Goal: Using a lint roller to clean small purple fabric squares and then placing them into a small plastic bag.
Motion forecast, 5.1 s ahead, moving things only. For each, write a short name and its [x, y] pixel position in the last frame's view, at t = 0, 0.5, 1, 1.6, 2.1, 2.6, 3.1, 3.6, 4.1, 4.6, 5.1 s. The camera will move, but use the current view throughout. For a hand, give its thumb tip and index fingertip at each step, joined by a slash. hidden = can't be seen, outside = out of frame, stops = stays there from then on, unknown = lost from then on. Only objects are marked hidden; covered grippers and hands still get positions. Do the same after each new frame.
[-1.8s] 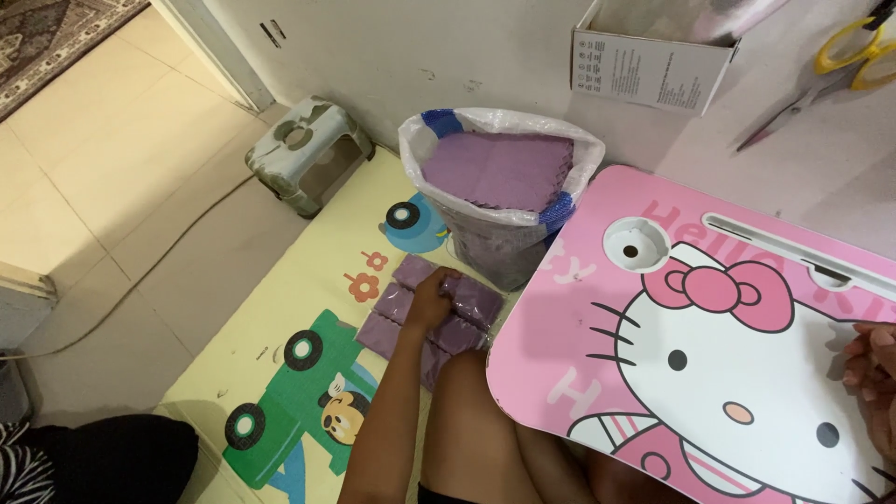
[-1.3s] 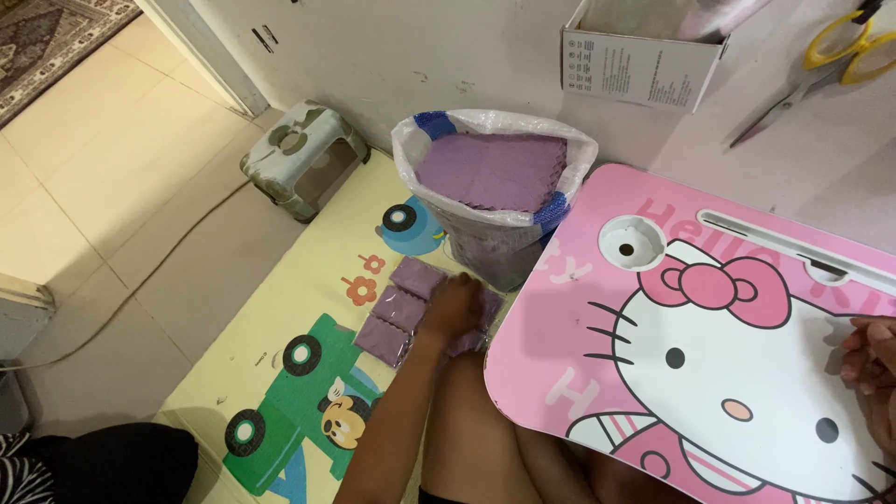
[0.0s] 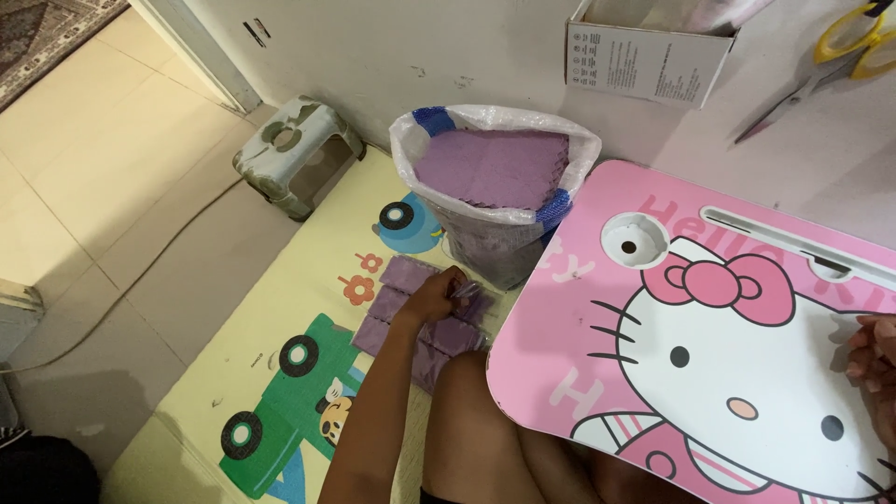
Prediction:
purple fabric square with scalloped edges: [493, 168] [493, 168] [493, 168] [493, 168] [493, 168] [493, 168] [493, 168] [493, 168] [493, 168] [504, 164] [561, 165]
left hand: [460, 304]/[463, 287] [466, 302]/[467, 287] [449, 300]/[469, 287] [478, 306]/[459, 284] [485, 309]/[467, 275] [404, 274]/[394, 260] [434, 272]/[409, 246] [456, 282]/[430, 244] [465, 156]/[468, 141] [508, 196]/[520, 191] [556, 162]/[550, 174]
right hand: [888, 324]/[864, 320] [883, 326]/[859, 324] [883, 328]/[857, 324] [881, 329]/[857, 323] [884, 327]/[859, 321] [884, 328]/[860, 320] [882, 325]/[859, 322] [883, 324]/[860, 317] [873, 324]/[849, 319] [871, 325]/[846, 321] [872, 338]/[850, 326]

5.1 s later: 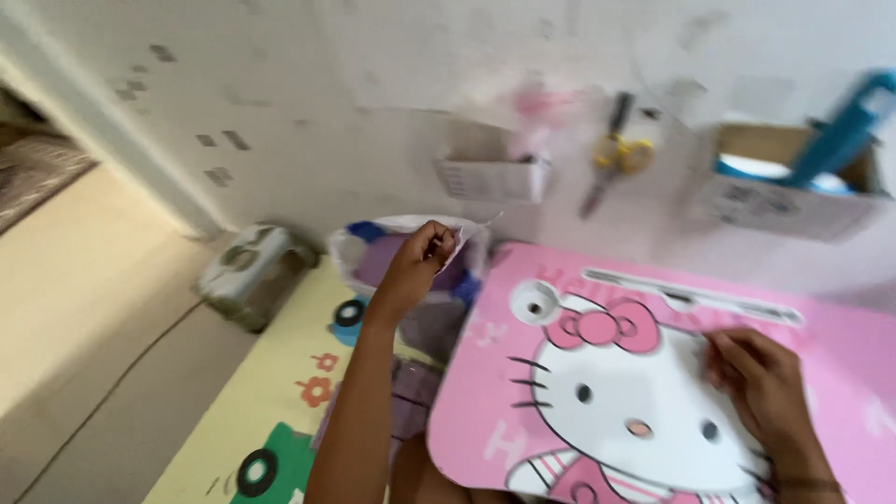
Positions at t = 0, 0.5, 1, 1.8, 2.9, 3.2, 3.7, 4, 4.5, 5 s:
purple fabric square with scalloped edges: [459, 245] [634, 380] [683, 415] [683, 415] [683, 415] [674, 424] [679, 426] stops
blue-handled lint roller: [809, 165] [809, 165] [809, 165] [809, 165] [757, 298] [773, 396] [713, 392] [700, 387] [646, 374] [621, 368]
left hand: [451, 244]/[448, 254] [687, 436]/[708, 406] [650, 355]/[669, 343] [628, 335]/[633, 323] [622, 324]/[624, 318] [613, 332]/[622, 328] [605, 325]/[626, 323] [600, 318]/[623, 316] [592, 308]/[616, 305] [589, 303]/[610, 299]
right hand: [724, 343]/[709, 336] [842, 362]/[798, 337] [806, 356]/[758, 336] [842, 341]/[847, 283] [836, 357]/[806, 343] [889, 423]/[837, 396] [831, 431]/[738, 392] [812, 427]/[722, 389] [742, 398]/[664, 374] [719, 383]/[642, 367]

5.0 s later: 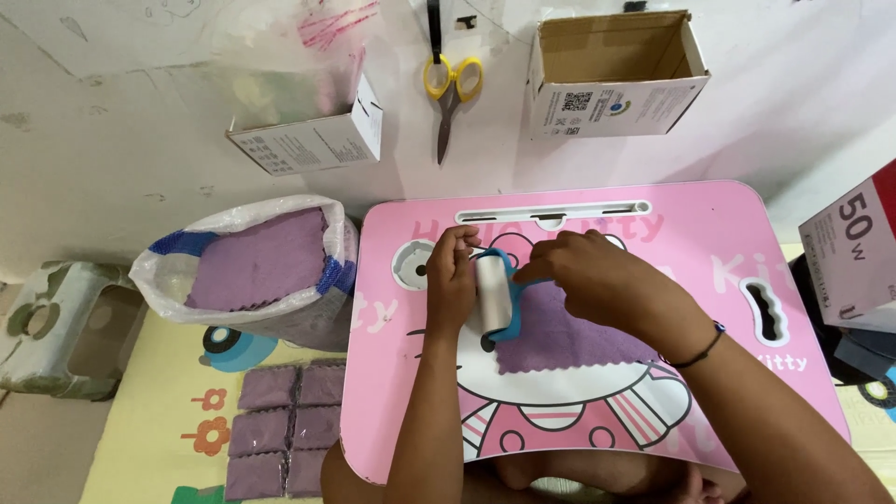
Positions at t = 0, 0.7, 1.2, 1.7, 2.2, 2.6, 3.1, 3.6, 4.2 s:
blue-handled lint roller: [507, 291] [660, 282] [598, 287] [506, 291] [506, 292] [626, 274] [645, 297] [590, 305] [545, 312]
left hand: [461, 241]/[479, 231] [503, 282]/[509, 269] [498, 277]/[506, 263] [470, 249]/[489, 241] [465, 245]/[487, 234] [511, 278]/[506, 266] [503, 275]/[504, 261] [486, 269]/[502, 262] [479, 262]/[499, 261]
right hand: [583, 281]/[520, 288] [758, 290]/[684, 279] [667, 288]/[611, 282] [549, 284]/[530, 292] [552, 284]/[532, 288] [691, 271]/[653, 261] [712, 292]/[662, 292] [652, 309]/[605, 305] [596, 314]/[564, 312]

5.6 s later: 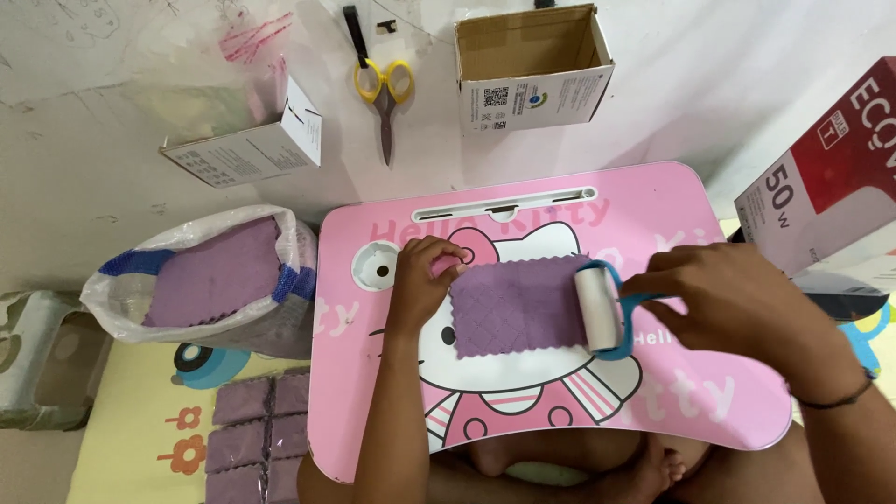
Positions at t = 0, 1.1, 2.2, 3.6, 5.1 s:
blue-handled lint roller: [610, 307] [492, 332] [599, 321] [612, 324] [606, 315]
right hand: [659, 308]/[632, 291] [523, 330]/[526, 340] [646, 334]/[631, 322] [662, 339]/[650, 328] [612, 349]/[618, 338]

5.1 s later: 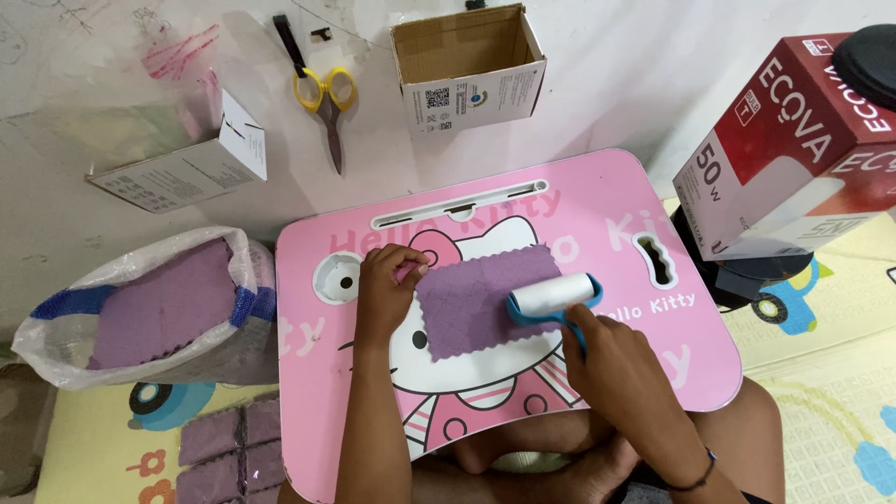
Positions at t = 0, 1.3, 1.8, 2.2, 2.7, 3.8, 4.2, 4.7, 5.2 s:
blue-handled lint roller: [559, 304] [563, 311] [532, 256] [544, 286] [563, 315] [434, 286] [426, 288] [438, 286] [541, 254]
left hand: [427, 271]/[428, 264] [425, 271]/[431, 267] [431, 278]/[448, 265] [453, 294]/[448, 274] [449, 290]/[445, 273] [393, 263]/[412, 253] [375, 258]/[395, 244] [375, 255]/[392, 243] [438, 281]/[434, 266]
right hand: [567, 336]/[572, 324] [575, 346]/[576, 330] [542, 284]/[541, 272] [558, 326]/[559, 303] [612, 334]/[579, 315] [463, 290]/[454, 295] [454, 289]/[451, 297] [465, 276]/[458, 270] [589, 248]/[559, 242]

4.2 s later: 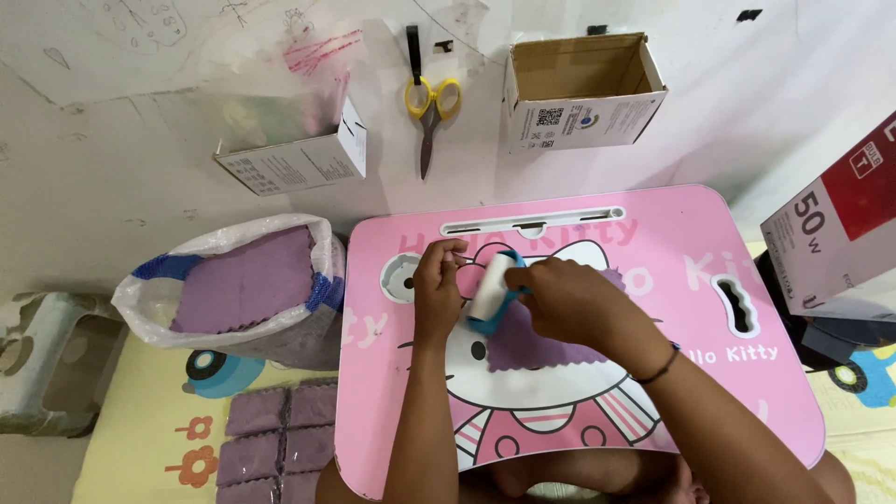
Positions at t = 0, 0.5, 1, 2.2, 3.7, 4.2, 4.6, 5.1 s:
blue-handled lint roller: [498, 291] [511, 291] [615, 275] [508, 318] [541, 333] [583, 336] [678, 331] [566, 348]
left hand: [448, 254]/[469, 244] [449, 251]/[466, 242] [504, 286]/[502, 271] [484, 274]/[490, 269] stops
right hand: [528, 296]/[522, 303] [540, 285]/[532, 278] [668, 275]/[635, 265] [545, 320]/[523, 317] [572, 333]/[554, 327] [630, 348]/[599, 339] [728, 344]/[699, 325] [603, 348]/[587, 350]

